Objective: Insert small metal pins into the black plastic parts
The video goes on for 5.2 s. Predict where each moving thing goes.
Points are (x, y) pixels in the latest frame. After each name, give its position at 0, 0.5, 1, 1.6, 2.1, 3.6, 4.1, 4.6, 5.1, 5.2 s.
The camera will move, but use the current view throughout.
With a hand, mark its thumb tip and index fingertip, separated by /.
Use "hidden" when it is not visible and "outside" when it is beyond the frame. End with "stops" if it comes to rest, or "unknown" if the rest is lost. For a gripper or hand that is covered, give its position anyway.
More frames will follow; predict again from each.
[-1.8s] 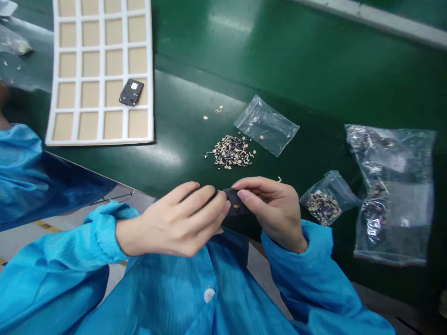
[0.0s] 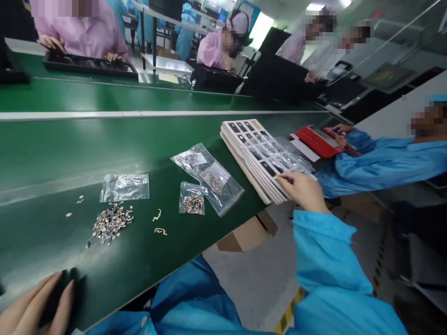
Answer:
black plastic part: hidden hidden hidden (58, 306) (53, 293) (88, 269) (91, 274) (108, 265) (129, 242) (140, 247)
small metal pin strip: hidden hidden hidden hidden (80, 216) (103, 274) (107, 271) (120, 266) (158, 237) hidden

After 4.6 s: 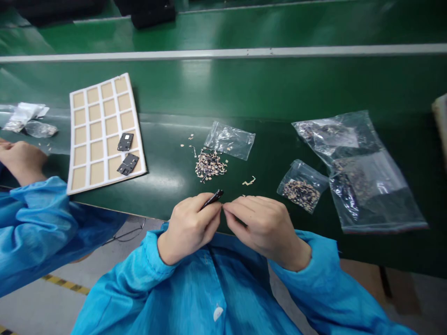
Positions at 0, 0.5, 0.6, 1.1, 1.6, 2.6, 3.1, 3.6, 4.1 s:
black plastic part: (213, 198) (225, 190) (235, 200) (217, 203) (206, 206) (209, 203) (203, 197) (204, 203) (202, 207)
small metal pin strip: (222, 205) (258, 203) hidden hidden hidden hidden hidden hidden hidden
left hand: (217, 209)/(221, 207) (228, 206)/(233, 196) (239, 219)/(238, 209) (226, 225)/(226, 218) (214, 217)/(218, 219) (212, 214)/(221, 215) (212, 208)/(215, 210) (209, 211)/(215, 199) (208, 216)/(210, 195)
right hand: (228, 206)/(228, 216) (263, 215)/(255, 218) (253, 216)/(247, 221) (230, 210)/(228, 217) (220, 209)/(219, 217) (228, 209)/(222, 213) (231, 216)/(224, 210) (217, 217)/(214, 219) (231, 213)/(230, 219)

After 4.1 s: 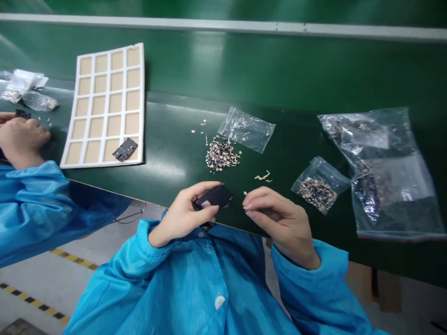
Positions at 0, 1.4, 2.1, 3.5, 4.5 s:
black plastic part: (213, 198) (202, 237) (203, 238) (205, 240) (208, 242)
left hand: (220, 208)/(223, 187) (225, 223)/(231, 222) (221, 220)/(230, 224) (224, 219)/(231, 226) (227, 220)/(236, 226)
right hand: (246, 207)/(245, 214) (225, 232)/(213, 239) (222, 240)/(213, 239) (220, 240)/(210, 242) (228, 242)/(212, 245)

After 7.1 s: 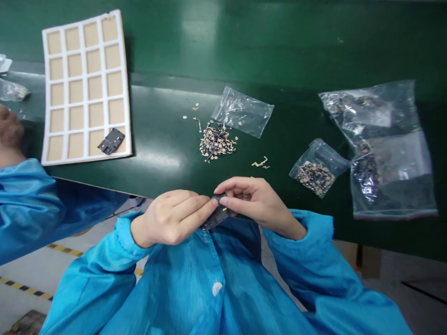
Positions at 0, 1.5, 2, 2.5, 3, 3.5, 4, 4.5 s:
black plastic part: (219, 212) (213, 208) (213, 198) (213, 195) (208, 199) (211, 198) (208, 198) (206, 197)
left hand: (205, 214)/(215, 204) (203, 225)/(217, 223) (201, 217)/(211, 200) (203, 211)/(210, 185) (213, 205)/(209, 201) (214, 200)/(210, 205) (214, 201)/(209, 204) (214, 202)/(207, 203)
right hand: (218, 200)/(214, 196) (208, 197)/(204, 195) (215, 188)/(212, 184) (208, 205)/(212, 211) (209, 205)/(214, 213) (211, 205)/(216, 213) (212, 207)/(211, 212) (207, 201)/(212, 213)

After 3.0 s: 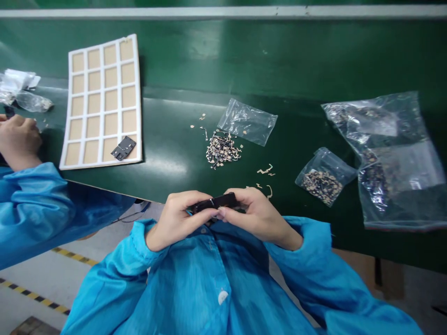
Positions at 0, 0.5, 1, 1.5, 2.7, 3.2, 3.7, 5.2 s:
black plastic part: (215, 203) (218, 203) (216, 202) (214, 201) (120, 122) (120, 122) hidden hidden
left hand: (220, 209)/(216, 205) (221, 205)/(217, 210) (222, 205)/(216, 208) (221, 206)/(214, 208) (140, 143)/(133, 136) (145, 157)/(149, 146) (209, 194)/(205, 187) (207, 192)/(203, 186)
right hand: (216, 209)/(221, 217) (218, 209)/(223, 218) (220, 211)/(217, 216) (214, 205)/(218, 217) (214, 197)/(211, 200) (288, 224)/(274, 227) outside unknown

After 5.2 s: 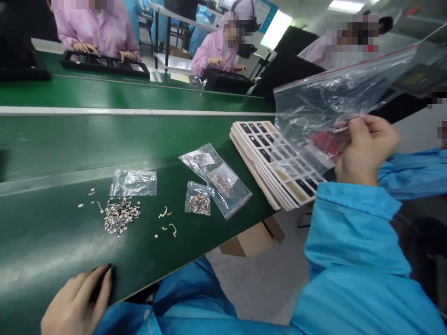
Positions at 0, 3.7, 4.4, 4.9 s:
left hand: (110, 273)/(107, 266) (114, 285)/(138, 251) (130, 281)/(130, 267) (123, 273)/(126, 263)

